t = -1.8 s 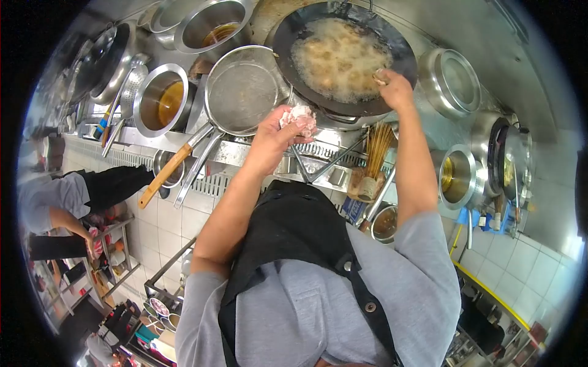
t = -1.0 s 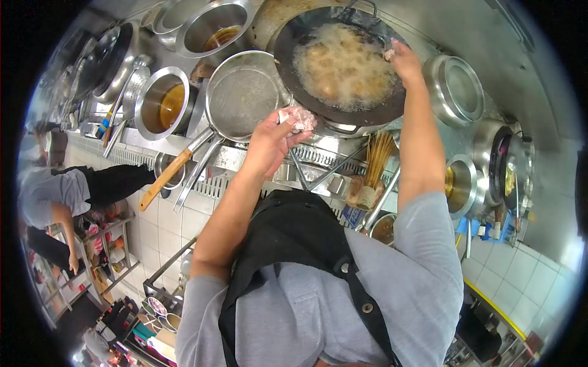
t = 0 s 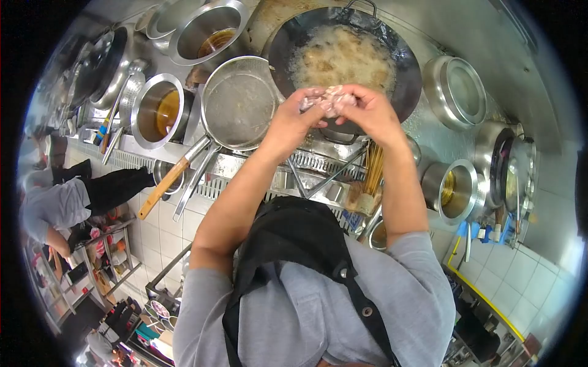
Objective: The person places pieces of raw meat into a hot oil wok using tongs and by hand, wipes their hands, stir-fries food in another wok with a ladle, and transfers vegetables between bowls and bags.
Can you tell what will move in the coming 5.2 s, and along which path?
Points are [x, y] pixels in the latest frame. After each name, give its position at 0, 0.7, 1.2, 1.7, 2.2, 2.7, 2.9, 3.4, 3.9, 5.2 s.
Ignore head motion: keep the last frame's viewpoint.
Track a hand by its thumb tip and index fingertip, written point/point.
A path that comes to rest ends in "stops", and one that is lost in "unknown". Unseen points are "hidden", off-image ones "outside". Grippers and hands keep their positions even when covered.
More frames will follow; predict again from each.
handful of battered raw meat: [328, 101] [316, 78] [324, 71] hidden hidden hidden hidden hidden hidden hidden
left hand: [323, 104]/[321, 97] [315, 77]/[315, 75] [329, 70]/[330, 71] [307, 42]/[296, 32] [258, 246]/[254, 237] [266, 287]/[263, 278] [285, 289]/[282, 282] [388, 276]/[383, 271] [426, 261]/[423, 255] [455, 119]/[453, 117]
right hand: [336, 102]/[331, 89] [383, 61]/[382, 57] [354, 80]/[353, 70] [400, 65]/[401, 54] [426, 221]/[424, 215] [410, 286]/[405, 283] [416, 289]/[410, 286] [457, 253]/[452, 253] [491, 233]/[487, 233] [465, 107]/[459, 103]

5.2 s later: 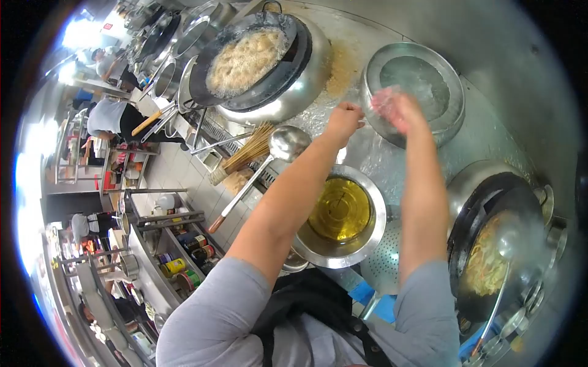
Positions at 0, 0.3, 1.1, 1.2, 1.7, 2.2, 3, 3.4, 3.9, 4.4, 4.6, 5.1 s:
left hand: [360, 111]/[357, 109] [351, 116]/[349, 113] [328, 107]/[323, 105] [301, 118]/[300, 110] [168, 220]/[168, 218] [191, 289]/[191, 287] [181, 260]/[182, 258] [181, 264]/[182, 261] [185, 266]/[185, 264] [183, 262]/[183, 258] [172, 228]/[172, 223] [167, 119]/[166, 111]
right hand: [382, 93]/[375, 90] [404, 87]/[401, 88] [320, 89]/[322, 84] [313, 86]/[317, 76] [210, 189]/[216, 187] [206, 191]/[209, 190] [250, 171]/[250, 171] [252, 171]/[251, 171] [249, 171]/[248, 171] [249, 171]/[248, 171] [248, 172]/[248, 171] [253, 176]/[258, 176]

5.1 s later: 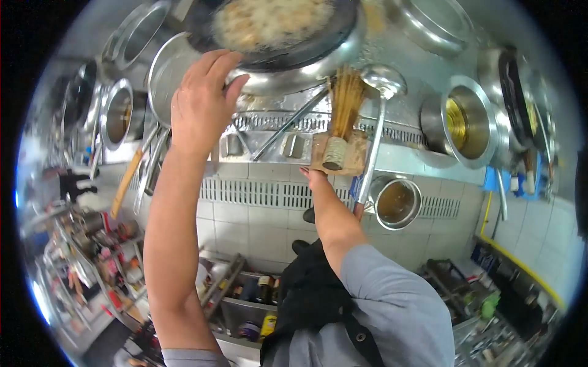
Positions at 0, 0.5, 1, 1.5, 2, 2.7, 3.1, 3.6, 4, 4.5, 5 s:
black wok of frying oil: [274, 23] [271, 15] [272, 7] stops
left hand: [240, 75]/[236, 56] [251, 53]/[246, 50] [248, 56]/[244, 53] [292, 127]/[276, 119] [413, 301]/[408, 304] [446, 299]/[453, 294] [461, 291]/[464, 289] outside outside outside outside
right hand: [308, 159]/[309, 158] [315, 158]/[317, 153] [307, 151]/[317, 148] [335, 262]/[338, 260] [376, 311]/[373, 310] [409, 343]/[422, 339] outside outside outside outside outside

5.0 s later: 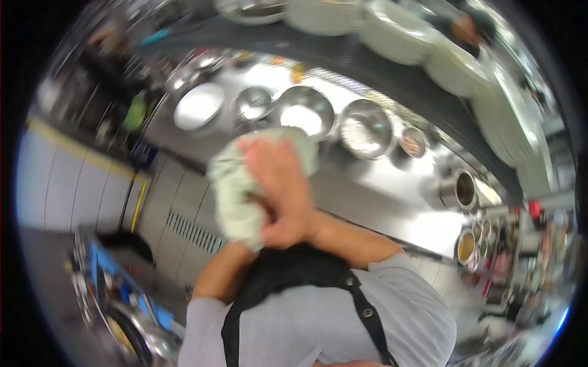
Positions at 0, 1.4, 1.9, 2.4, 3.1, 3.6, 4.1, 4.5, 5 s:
folded dark blue cloth: [125, 291] [125, 291] [125, 291] [125, 291] [125, 291] [125, 291] [120, 292] [117, 292] [114, 318]

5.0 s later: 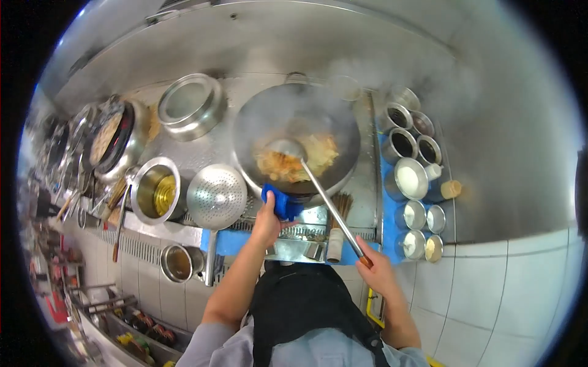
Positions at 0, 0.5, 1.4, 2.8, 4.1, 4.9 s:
black wok of stir-fried noodles: [296, 139] [298, 146] [290, 157] [294, 141] stops
steel ladle with wooden grip: [322, 193] [324, 182] [326, 212] [336, 165] [322, 168] [324, 160]
folded dark blue cloth: [283, 203] [291, 211] [282, 220] [285, 248] [280, 251] [280, 251]
left hand: [267, 192]/[280, 193] [288, 208]/[289, 207] [279, 214]/[279, 214] [289, 250]/[276, 243] outside [265, 321]/[260, 321]
right hand: [357, 264]/[358, 238] [355, 250]/[348, 226] [363, 288]/[358, 264] [371, 222]/[367, 197] [356, 224]/[350, 199] [355, 218]/[350, 193]

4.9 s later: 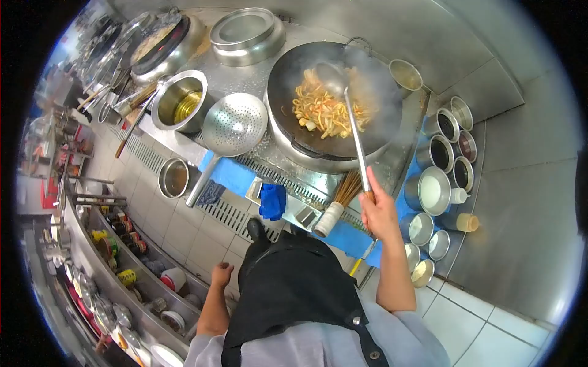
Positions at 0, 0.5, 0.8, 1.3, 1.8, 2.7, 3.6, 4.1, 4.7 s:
steel ladle with wooden grip: [355, 128] [336, 141] [332, 134] [340, 148] [359, 147] [365, 127] [365, 150] [177, 174] [157, 196]
left hand: [230, 266]/[225, 264] [212, 228]/[211, 225] [201, 228]/[198, 226] [206, 231]/[204, 229] [216, 252]/[212, 249] [212, 259]/[208, 257] [217, 249]/[212, 247] [190, 252]/[190, 251] [178, 296]/[179, 297]
right hand: [360, 198]/[367, 171] [351, 217]/[358, 186] [331, 212]/[347, 185] [338, 231]/[351, 202] [350, 231]/[365, 205] [362, 190]/[373, 166] [349, 218]/[357, 208] [210, 249]/[211, 238] [168, 215]/[170, 214]

